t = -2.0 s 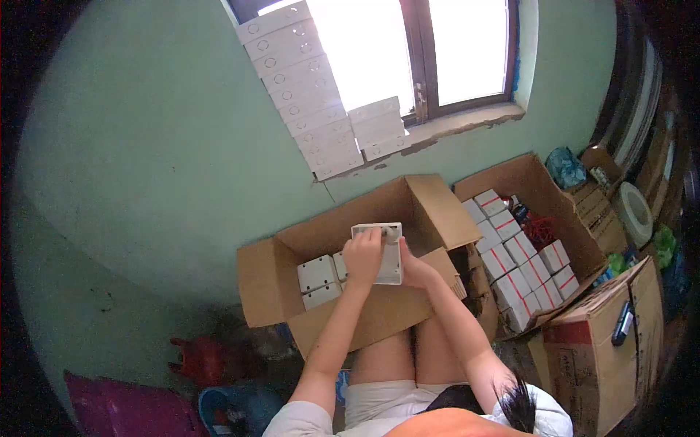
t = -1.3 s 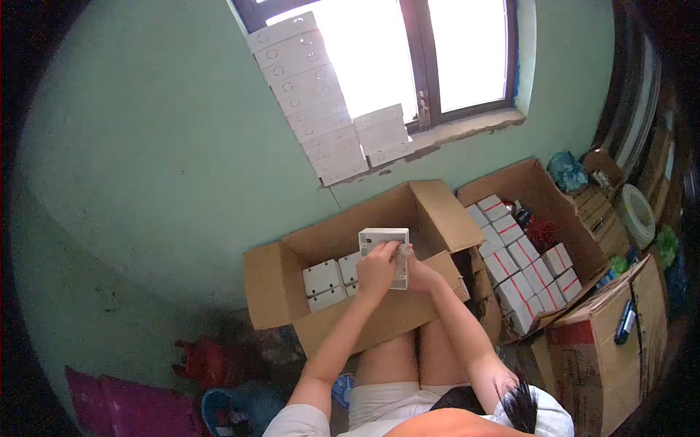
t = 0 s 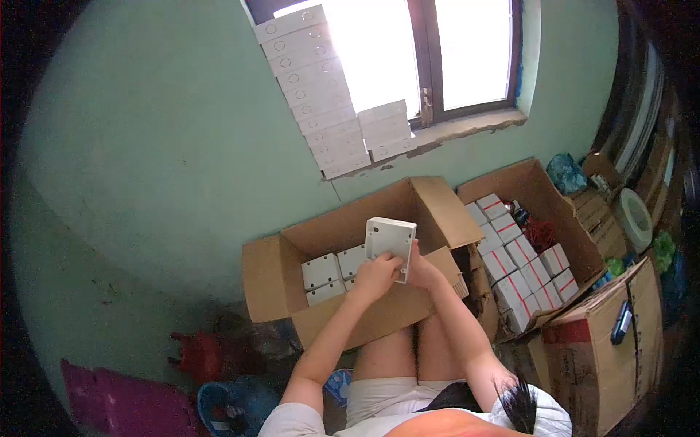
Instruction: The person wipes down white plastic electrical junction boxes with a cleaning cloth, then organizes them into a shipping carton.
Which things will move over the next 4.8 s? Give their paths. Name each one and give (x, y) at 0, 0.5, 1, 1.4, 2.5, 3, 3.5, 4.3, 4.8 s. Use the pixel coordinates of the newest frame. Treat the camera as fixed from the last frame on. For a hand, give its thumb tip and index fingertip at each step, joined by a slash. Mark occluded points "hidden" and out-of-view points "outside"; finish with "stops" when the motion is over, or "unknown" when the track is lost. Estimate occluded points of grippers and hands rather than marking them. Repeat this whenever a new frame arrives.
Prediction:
white plastic junction box: (390, 248) (390, 247) (392, 246) (403, 201) (376, 100) hidden hidden hidden hidden
white plastic junction box: (352, 261) (352, 261) (352, 261) (352, 261) (352, 261) (352, 261) (352, 258) (392, 229) (392, 232)
gray cleaning cloth: hidden hidden hidden (340, 274) (347, 266) (348, 267) (342, 267) (340, 270) (408, 246)
left hand: (397, 271)/(398, 264) (380, 273)/(383, 264) (377, 270)/(385, 259) (336, 277)/(332, 267) (346, 269)/(341, 263) (348, 273)/(341, 267) (342, 274)/(334, 267) (344, 268)/(334, 264) (406, 256)/(405, 247)
right hand: (418, 238)/(389, 243) (416, 239)/(385, 243) (418, 239)/(387, 240) (403, 214)/(410, 196) (365, 110)/(366, 80) (356, 245)/(355, 238) (350, 252)/(372, 253) (417, 214)/(408, 219) (422, 216)/(406, 226)

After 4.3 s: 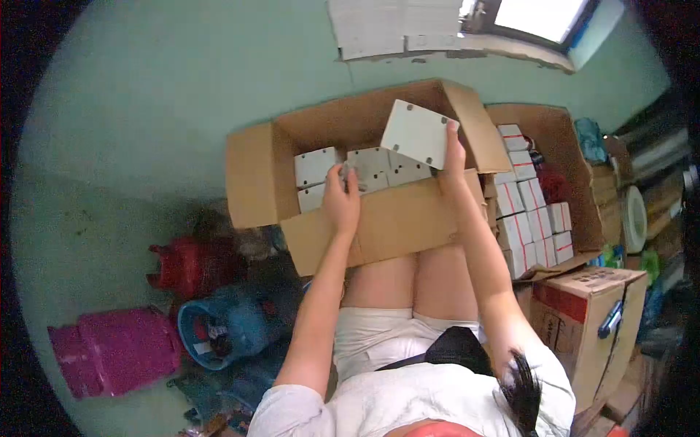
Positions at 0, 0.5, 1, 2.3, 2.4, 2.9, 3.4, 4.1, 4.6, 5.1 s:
gray cleaning cloth: (347, 173) (439, 159) (404, 126) (440, 137) (440, 139) (443, 150) (409, 120) (395, 130) (400, 132) (419, 142)
left hand: (353, 171)/(340, 163) (434, 170)/(436, 159) (415, 149)/(416, 138) (434, 153)/(443, 134) (437, 172)/(446, 155) (434, 168)/(447, 153) (411, 139)/(414, 121) (392, 137)/(393, 121) (391, 140)/(396, 126) (406, 155)/(409, 138)
right hand: (453, 123)/(436, 126) (461, 127)/(435, 133) (470, 132)/(440, 130) (451, 132)/(429, 136) (457, 132)/(433, 136) (458, 134)/(433, 136) (467, 132)/(438, 130) (455, 129)/(431, 132) stops

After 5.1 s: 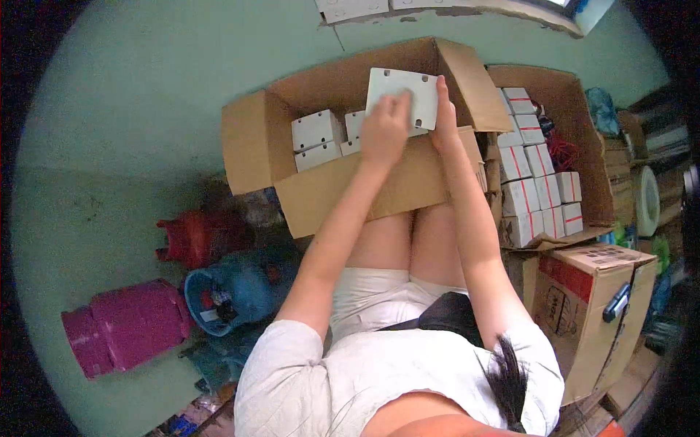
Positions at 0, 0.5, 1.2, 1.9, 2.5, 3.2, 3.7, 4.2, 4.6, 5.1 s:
white plastic junction box: (402, 98) (405, 102) (399, 120) (404, 125) (386, 115) (402, 121) (402, 115) (407, 117) (417, 117) (422, 109)
gray cleaning cloth: (406, 97) (420, 111) (379, 107) (382, 111) (432, 127) (410, 128) (355, 107) (376, 83) (396, 90) (411, 97)
left hand: (393, 110)/(395, 93) (403, 121)/(408, 108) (379, 109)/(378, 99) (379, 108)/(376, 101) (427, 135)/(428, 122) (395, 125)/(397, 111) (343, 107)/(347, 92) (367, 99)/(379, 79) (383, 100)/(402, 81) (402, 98)/(418, 81)
right hand: (443, 78)/(418, 86) (455, 88)/(422, 90) (438, 113)/(418, 121) (438, 115)/(417, 125) (423, 122)/(413, 119) (437, 122)/(417, 122) (440, 92)/(424, 97) (429, 86)/(407, 101) (433, 87)/(409, 98) (440, 89)/(412, 97)

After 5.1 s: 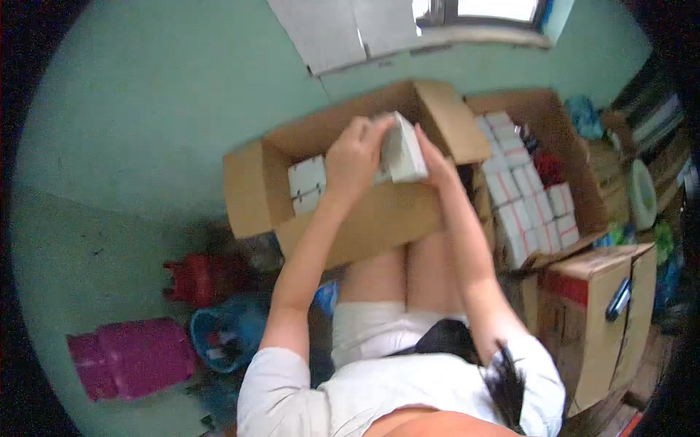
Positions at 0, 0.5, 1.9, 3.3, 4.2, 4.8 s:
white plastic junction box: (404, 149) (407, 141) (398, 143) (385, 160) (380, 167) (387, 173)
gray cleaning cloth: (386, 140) (391, 132) (407, 158) (385, 195) (389, 189) (384, 161)
left hand: (379, 142)/(390, 125) (380, 130)/(385, 116) (389, 150)/(391, 140) (383, 202)/(384, 191) (389, 190)/(389, 178) (381, 160)/(380, 150)
right hand: (418, 127)/(394, 138) (419, 125)/(398, 128) (409, 127)/(385, 140) (397, 139)/(390, 150) (390, 141)/(387, 156) (390, 141)/(381, 157)

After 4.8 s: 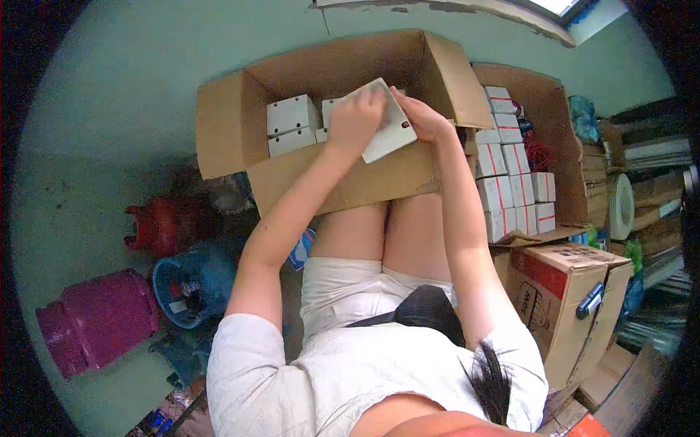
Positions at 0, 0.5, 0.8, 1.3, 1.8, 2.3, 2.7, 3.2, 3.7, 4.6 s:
white plastic junction box: (383, 122) (376, 110) (382, 120) (378, 116) (396, 83) (410, 79) (409, 78) (406, 87) (419, 89) (397, 95)
gray cleaning cloth: (385, 108) (408, 131) (374, 96) (372, 119) (418, 122) (424, 118) (425, 111) (413, 99) (444, 132) (406, 136)
left hand: (382, 107)/(382, 96) (400, 126)/(400, 115) (370, 99)/(368, 84) (356, 116)/(357, 100) (406, 130)/(418, 118) (407, 127)/(428, 115) (410, 118)/(427, 103) (404, 101)/(412, 82) (431, 145)/(439, 120) (401, 139)/(397, 130)
right hand: (394, 88)/(379, 104) (398, 95)/(391, 104) (396, 88)/(380, 101) (394, 91)/(382, 101) (426, 85)/(405, 83) (427, 88)/(405, 87) (426, 88)/(405, 83) (427, 86)/(402, 85) (423, 86)/(404, 76) (435, 94)/(393, 89)

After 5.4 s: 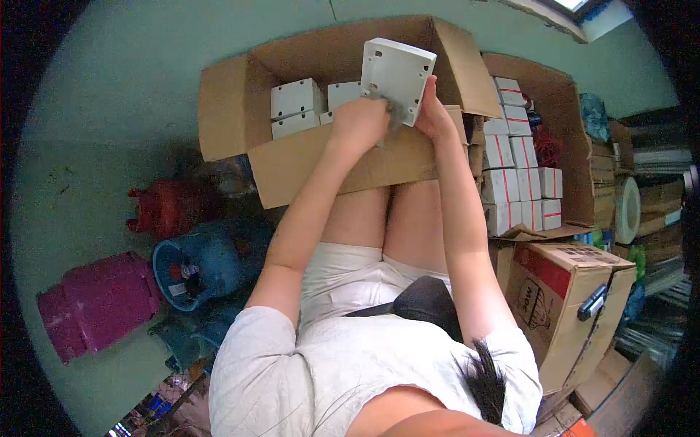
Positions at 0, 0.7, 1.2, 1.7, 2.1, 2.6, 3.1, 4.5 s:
white plastic junction box: (397, 80) (403, 77) (404, 77) (399, 81) (392, 80) (386, 75) (393, 73) (378, 79)
gray cleaning cloth: (393, 114) (411, 91) (415, 100) (409, 82) (409, 94) (386, 100) (414, 93) (396, 77)
left hand: (385, 117)/(379, 112) (420, 80)/(421, 72) (419, 97)/(428, 82) (415, 81)/(401, 63) (426, 101)/(408, 81) (379, 101)/(388, 87) (412, 100)/(420, 88) (397, 72)/(391, 68)
right hand: (432, 74)/(397, 73) (442, 75)/(401, 78) (447, 77)/(402, 75) (443, 73)/(400, 75) (433, 76)/(392, 83) (436, 71)/(392, 71) (439, 73)/(398, 72) (428, 68)/(391, 72)

